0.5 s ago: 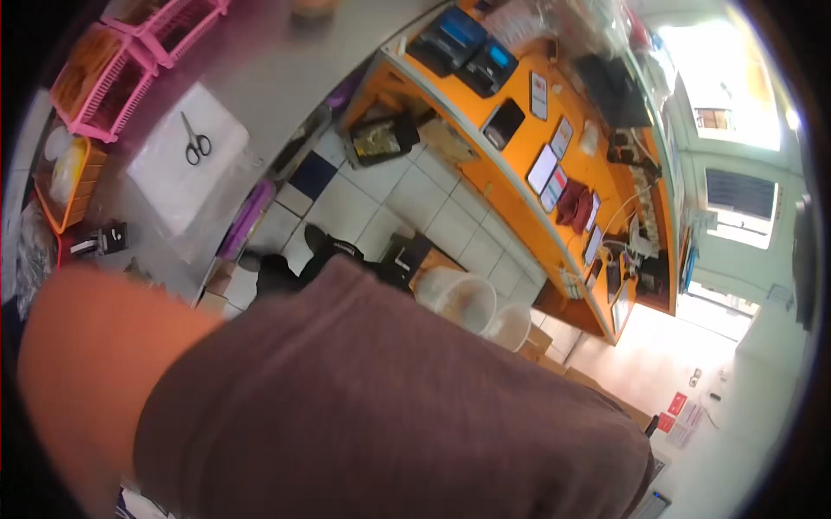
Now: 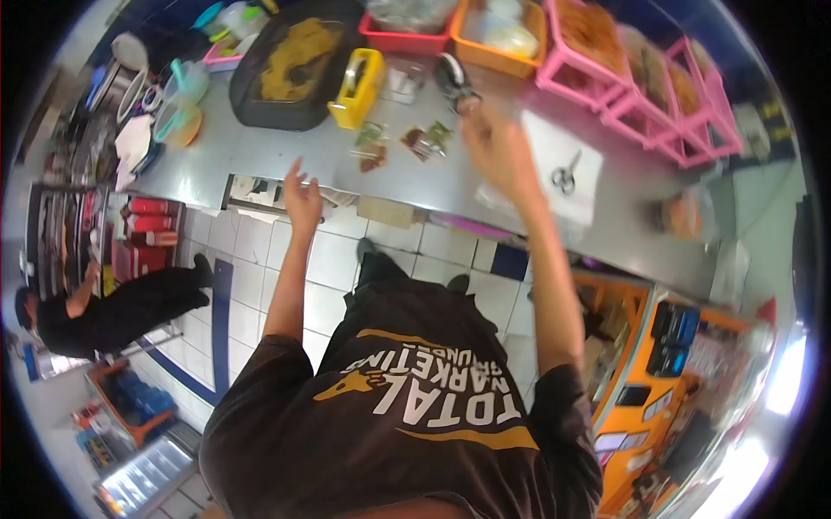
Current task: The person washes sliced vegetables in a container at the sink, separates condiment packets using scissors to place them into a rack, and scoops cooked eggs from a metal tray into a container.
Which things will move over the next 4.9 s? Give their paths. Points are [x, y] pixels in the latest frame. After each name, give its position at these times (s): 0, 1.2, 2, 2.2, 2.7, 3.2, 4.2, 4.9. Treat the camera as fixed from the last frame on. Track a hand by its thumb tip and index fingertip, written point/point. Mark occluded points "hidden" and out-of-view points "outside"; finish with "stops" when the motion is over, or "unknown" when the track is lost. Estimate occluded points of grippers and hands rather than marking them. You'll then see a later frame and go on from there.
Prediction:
black mesh food cover: [296, 65] [313, 50] outside outside outside stops
black serving scoop: [301, 74] [301, 74] [301, 74] [301, 74] [302, 72] [293, 62] [278, 81] [288, 84]
left hand: [320, 184]/[312, 164] [230, 96]/[239, 94] outside outside [238, 107]/[244, 106] [252, 110]/[259, 111] [255, 97]/[269, 98] [252, 94]/[266, 95]
right hand: [464, 124]/[465, 114] [317, 87]/[309, 95] outside outside [305, 62]/[302, 57] [293, 64]/[295, 59] [282, 81]/[279, 72] [280, 84]/[287, 88]

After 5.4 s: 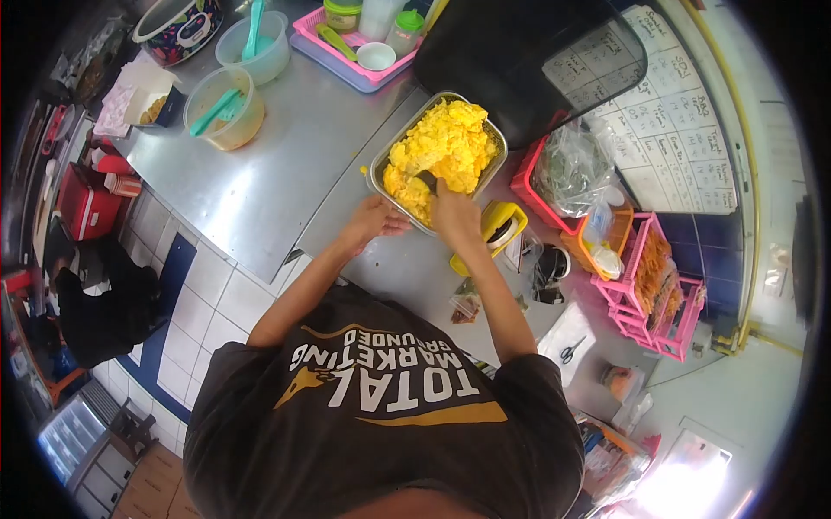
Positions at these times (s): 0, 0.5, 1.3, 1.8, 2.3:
black serving scoop: [428, 180] [407, 191] [414, 193] [419, 159] [135, 102]
left hand: [391, 201]/[400, 206] [387, 201]/[396, 203] [381, 199]/[389, 203] [360, 208]/[368, 213] [212, 236]/[221, 239]
right hand: [441, 199]/[442, 187] [404, 210]/[425, 198] [396, 203]/[425, 195] [423, 158]/[441, 180] [131, 105]/[158, 103]

